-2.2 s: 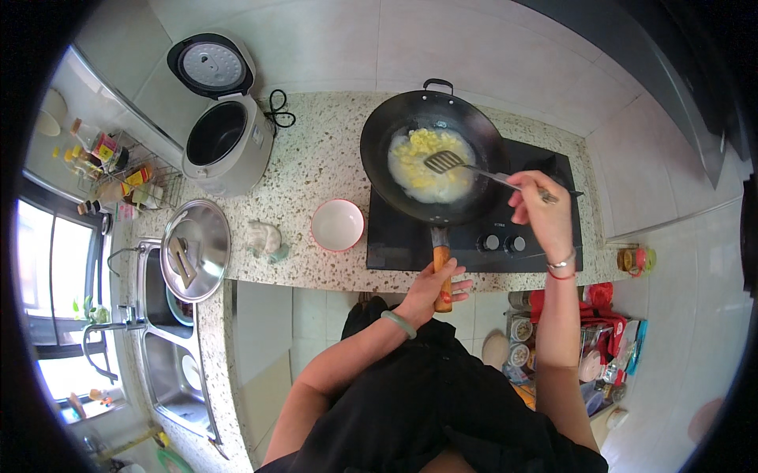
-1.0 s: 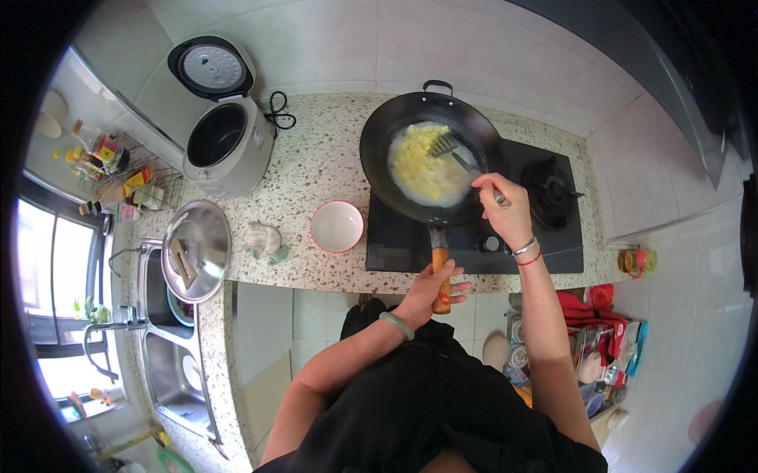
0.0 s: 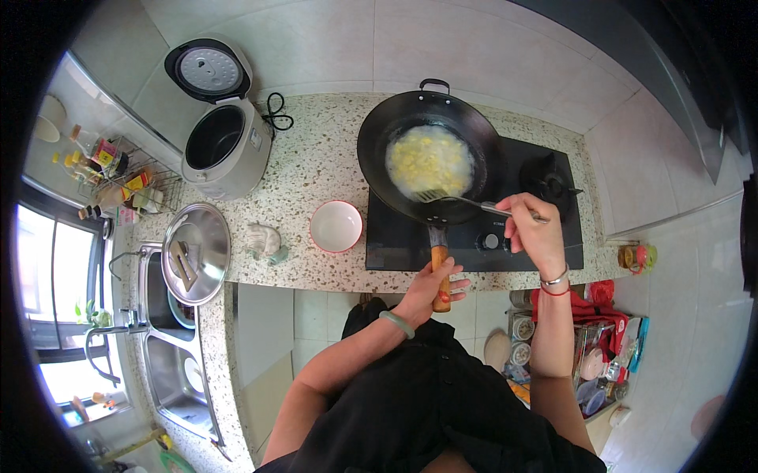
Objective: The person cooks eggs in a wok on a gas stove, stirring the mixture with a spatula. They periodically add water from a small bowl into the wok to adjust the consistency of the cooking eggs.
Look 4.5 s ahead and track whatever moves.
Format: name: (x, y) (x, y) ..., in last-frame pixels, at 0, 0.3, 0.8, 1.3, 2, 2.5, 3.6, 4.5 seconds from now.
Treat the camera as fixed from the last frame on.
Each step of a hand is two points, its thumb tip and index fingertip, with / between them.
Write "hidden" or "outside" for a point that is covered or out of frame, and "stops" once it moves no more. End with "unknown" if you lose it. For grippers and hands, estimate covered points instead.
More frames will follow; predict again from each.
metal slotted spatula: (478, 205) (462, 191) (455, 172) (472, 168) (489, 203) (470, 186) (484, 169) (465, 159)
right hand: (514, 198)/(501, 212) (493, 189)/(479, 199) (482, 175)/(469, 182) (509, 171)/(497, 174) (526, 195)/(514, 209) (499, 185)/(487, 194) (514, 180)/(504, 182) (493, 160)/(483, 165)

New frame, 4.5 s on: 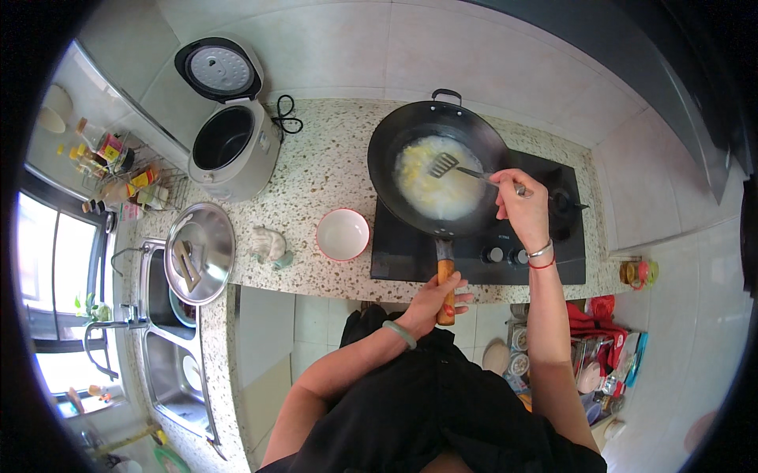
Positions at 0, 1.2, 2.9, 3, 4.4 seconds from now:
metal slotted spatula: (476, 174) (517, 204) (499, 229) (495, 228) (482, 213)
left hand: (457, 273)/(458, 275) (456, 273)/(457, 274) (456, 274)/(456, 273) (456, 274)/(456, 273) (385, 256)/(387, 254)
right hand: (504, 176)/(493, 181) (540, 212)/(532, 214) (541, 220)/(529, 237) (537, 219)/(526, 237) (504, 235)/(498, 229)

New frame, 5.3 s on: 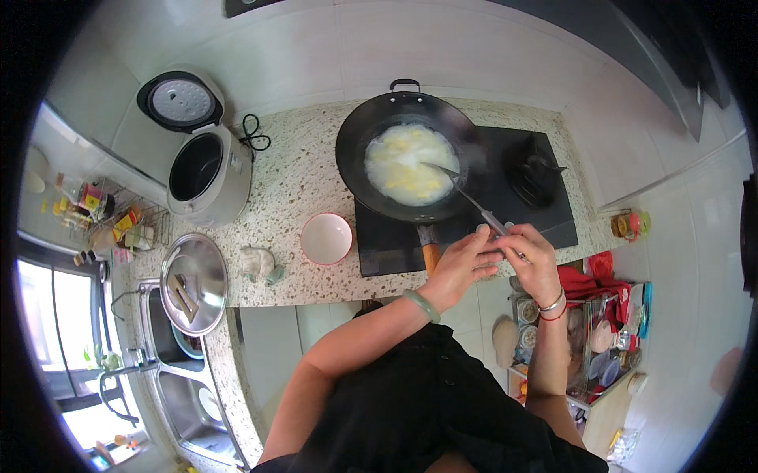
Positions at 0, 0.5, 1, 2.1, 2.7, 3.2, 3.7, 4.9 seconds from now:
metal slotted spatula: (474, 203) (486, 210) (486, 191) (482, 200) (498, 193) stops
small white bowl with red rim: (326, 239) (326, 239) (326, 239) (326, 239) (326, 239) (326, 238) (335, 237) (364, 172)
left hand: (483, 229)/(494, 236) (511, 244)/(515, 250) (529, 233)/(529, 227) (518, 223)/(507, 222) (476, 203)/(468, 182) (311, 253)/(291, 248) (319, 248)/(312, 234) (347, 179)/(334, 165)
right hand: (507, 247)/(504, 240) (517, 271)/(514, 262) (535, 255)/(534, 240) (522, 232)/(522, 218) (517, 192)/(501, 187) (344, 232)/(343, 231) (356, 237)/(354, 238) (393, 193)/(382, 190)

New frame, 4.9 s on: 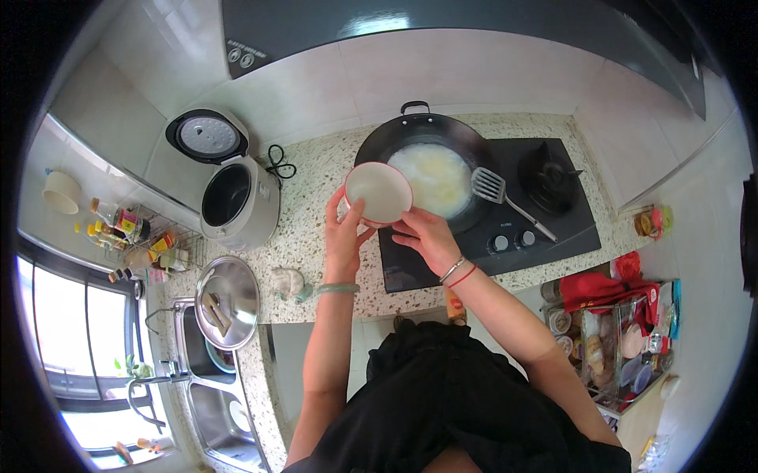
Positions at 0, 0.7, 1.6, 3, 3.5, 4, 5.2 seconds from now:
small white bowl with red rim: (378, 194) (397, 180) (398, 167) (337, 245) (347, 253) stops
left hand: (361, 201)/(350, 189) (391, 184)/(366, 168) (400, 179)/(375, 158) (328, 264)/(322, 254) (342, 271)/(334, 260) (338, 265)/(332, 256) (440, 274)/(453, 275)
right hand: (406, 212)/(397, 209) (416, 204)/(407, 204) (417, 201)/(404, 198) (358, 257)/(353, 261) (362, 263)/(358, 264) (363, 261)/(358, 262) (460, 274)/(454, 274)

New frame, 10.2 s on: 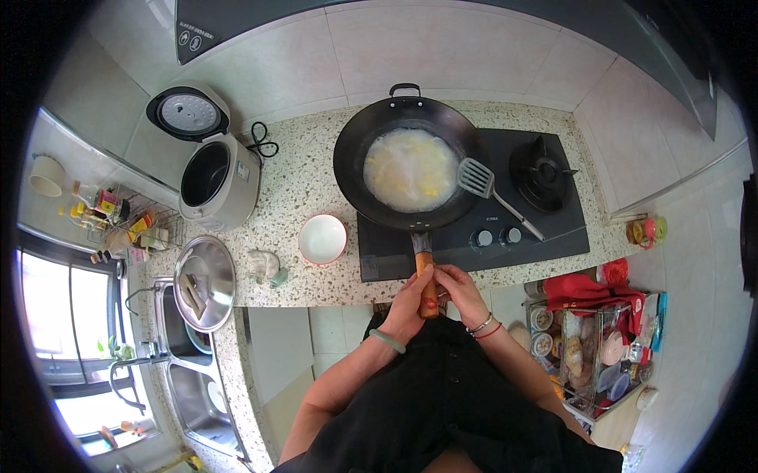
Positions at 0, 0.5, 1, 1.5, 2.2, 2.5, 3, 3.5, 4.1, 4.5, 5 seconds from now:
metal slotted spatula: (500, 199) (500, 199) (500, 199) (500, 199) (500, 199) (500, 199) (500, 199) (500, 199) (496, 199) (496, 196) (485, 189)

